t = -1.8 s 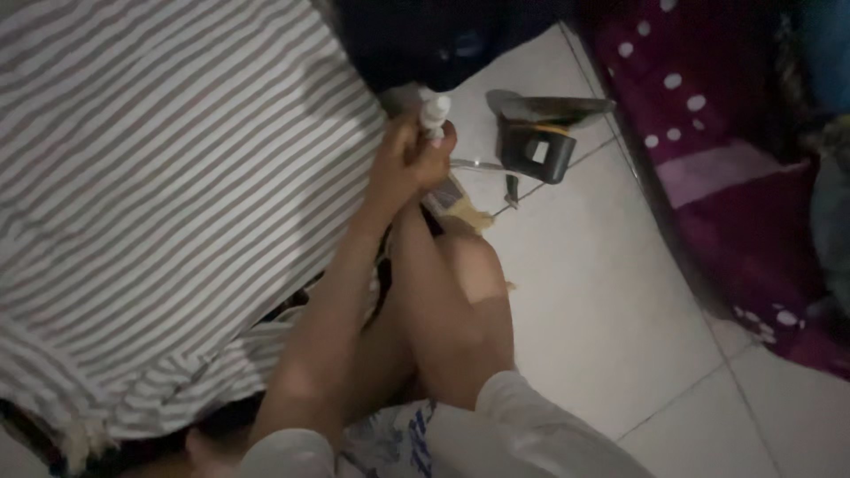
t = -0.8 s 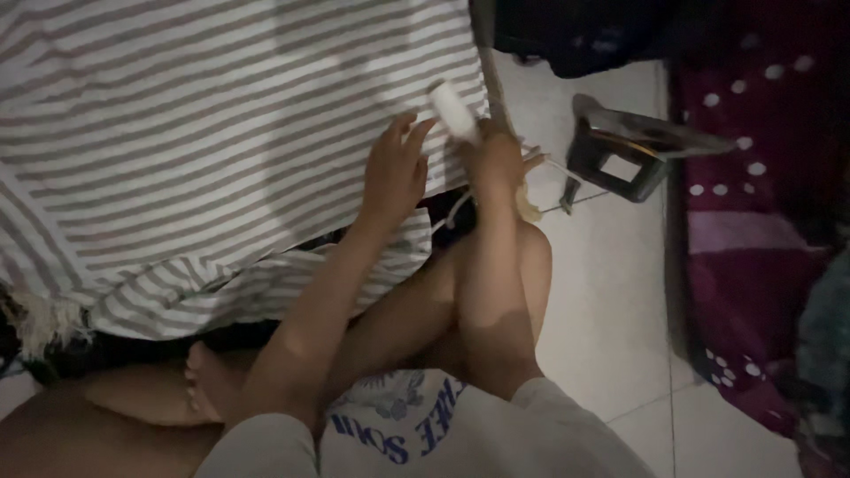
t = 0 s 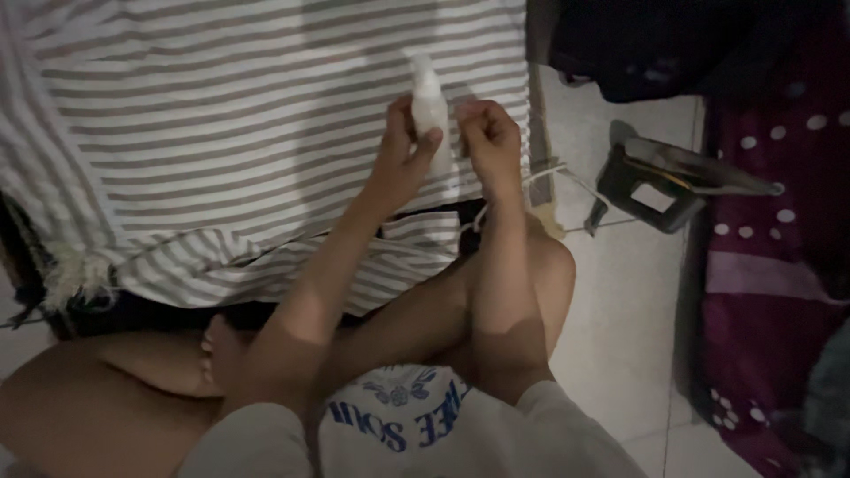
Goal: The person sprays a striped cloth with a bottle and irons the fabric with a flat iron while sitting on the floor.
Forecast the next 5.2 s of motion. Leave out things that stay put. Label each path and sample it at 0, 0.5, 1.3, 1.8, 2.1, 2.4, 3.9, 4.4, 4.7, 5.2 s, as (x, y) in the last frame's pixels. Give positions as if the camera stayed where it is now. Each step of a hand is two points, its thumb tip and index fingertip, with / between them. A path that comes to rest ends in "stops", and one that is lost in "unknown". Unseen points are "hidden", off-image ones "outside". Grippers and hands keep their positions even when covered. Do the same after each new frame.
small white spray bottle: (430, 117) (407, 129) (339, 113) (315, 114) (357, 99) (350, 89) hidden hidden hidden (339, 147)
left hand: (437, 133)/(421, 94) (402, 131)/(420, 111) (335, 159)/(305, 122) (336, 157)/(307, 119) (337, 157)/(304, 117) (334, 158)/(306, 123) (335, 152)/(309, 114) (342, 148)/(312, 109) (344, 145)/(311, 108) (317, 154)/(285, 121)
right hand: (464, 113)/(459, 111) (426, 125)/(419, 99) (367, 121)/(379, 67) (355, 119)/(357, 70) (387, 105)/(403, 63) (388, 82)/(407, 23) (112, 108)/(28, 86) unknown

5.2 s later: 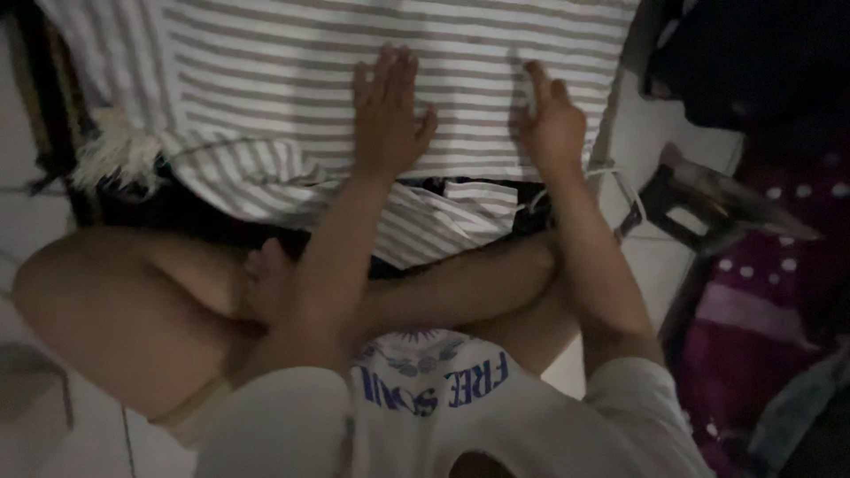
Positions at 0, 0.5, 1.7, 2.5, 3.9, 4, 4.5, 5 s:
small white spray bottle: (523, 113) hidden hidden hidden (663, 158) stops
electric flat iron: (711, 206) (711, 206) (711, 206) (711, 206) (711, 206) (711, 206) (739, 239) (605, 86)
left hand: (432, 105)/(415, 60) (243, 121)/(193, 55) (405, 126)/(383, 74) (393, 110)/(357, 57) (679, 246)/(685, 215) (655, 244)/(667, 217) (612, 263)/(625, 237) (322, 188)/(330, 149)
right hand: (524, 110)/(529, 62) (297, 81)/(256, 27) outside (387, 11)/outside (689, 262)/(707, 284) (692, 265)/(708, 287) (759, 255)/(758, 248) (604, 135)/(631, 102)

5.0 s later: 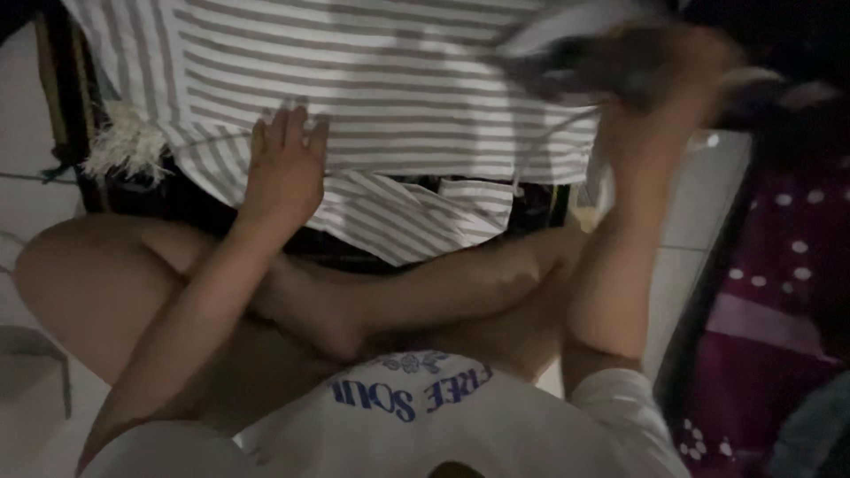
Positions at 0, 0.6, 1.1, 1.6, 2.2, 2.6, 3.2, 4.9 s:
electric flat iron: (618, 64) (477, 98) (459, 100) (561, 122) (553, 109) (550, 91) (581, 60) outside
left hand: (318, 164)/(328, 125) (314, 90)/(292, 46) (308, 90)/(301, 49) (319, 88)/(311, 49) (313, 87)/(308, 49) (313, 88)/(307, 49) (315, 82)/(309, 40) (388, 81)/(359, 21)
right hand: (611, 115)/(641, 79) (449, 105)/(486, 93) (431, 95)/(474, 102) (536, 115)/(564, 116) (530, 100)/(551, 94) (518, 70)/(550, 86) (567, 23)/(599, 39) outside

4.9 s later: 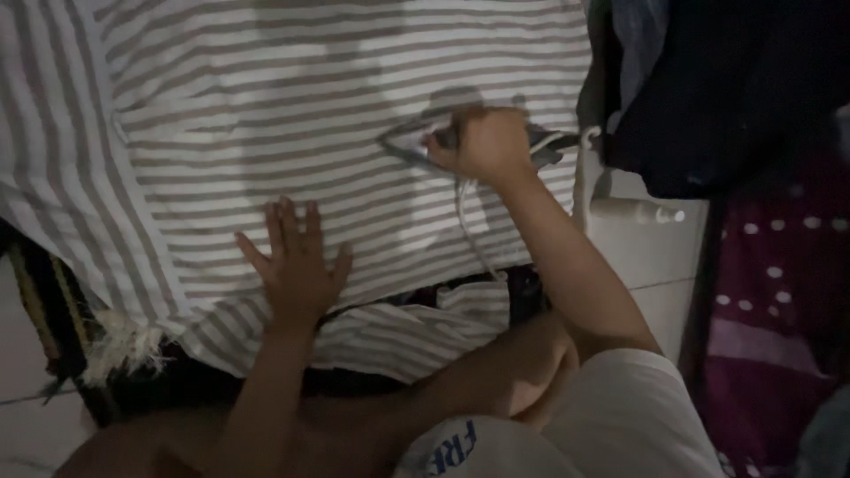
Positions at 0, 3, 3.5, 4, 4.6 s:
electric flat iron: (458, 143) hidden (476, 99) (444, 110) (247, 213)
left hand: (348, 242)/(310, 203) (341, 243)/(300, 205) (341, 244)/(299, 206) (325, 247)/(274, 209) (178, 307)/(114, 272)

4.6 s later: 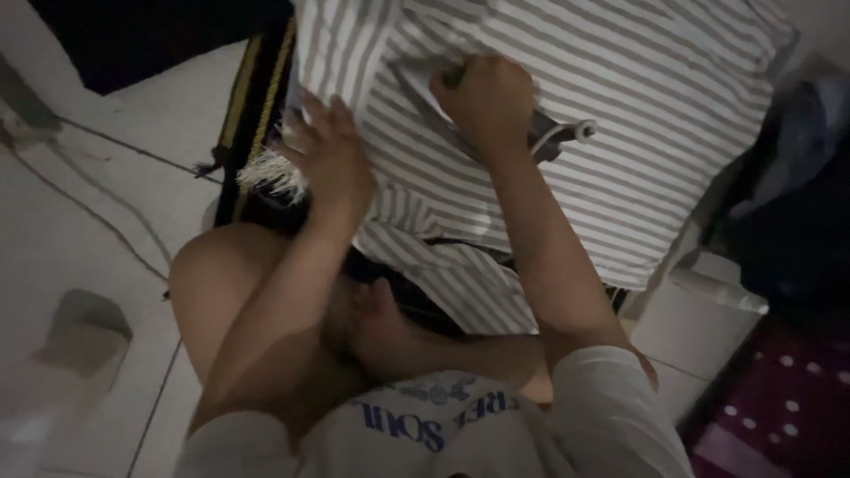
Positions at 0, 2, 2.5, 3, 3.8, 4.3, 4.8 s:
electric flat iron: (471, 104) hidden (468, 175) (598, 197) (627, 217) (594, 198) (461, 131)
left hand: (358, 155)/(334, 96) (300, 114)/(291, 129) (338, 113)/(335, 131) (374, 120)/(378, 139) (416, 141)/(434, 104) (377, 118)/(391, 74) (339, 106)/(312, 37)

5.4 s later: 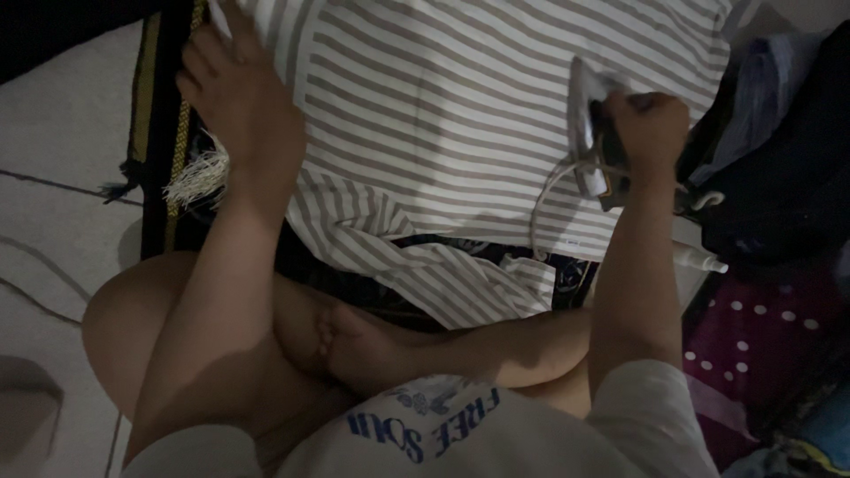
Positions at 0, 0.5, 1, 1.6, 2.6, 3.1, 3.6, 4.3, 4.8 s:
electric flat iron: (607, 135) (457, 85) (406, 11) (479, 67) outside outside outside outside outside
grey and white striped shirt: (485, 80) (485, 80) (485, 80) (485, 80) (485, 80) (485, 80) (485, 80) (485, 80) (487, 12)
left hand: (263, 80)/(215, 6) (265, 70)/(218, 7) (271, 70)/(210, 6) (264, 53)/outside (348, 84)/(311, 17) (353, 80)/(308, 15) (342, 82)/(295, 18) (330, 76)/(299, 26) outside
right hand: (609, 94)/(630, 104) (424, 53)/(464, 60) outside (449, 41)/(488, 49) outside outside outside outside outside

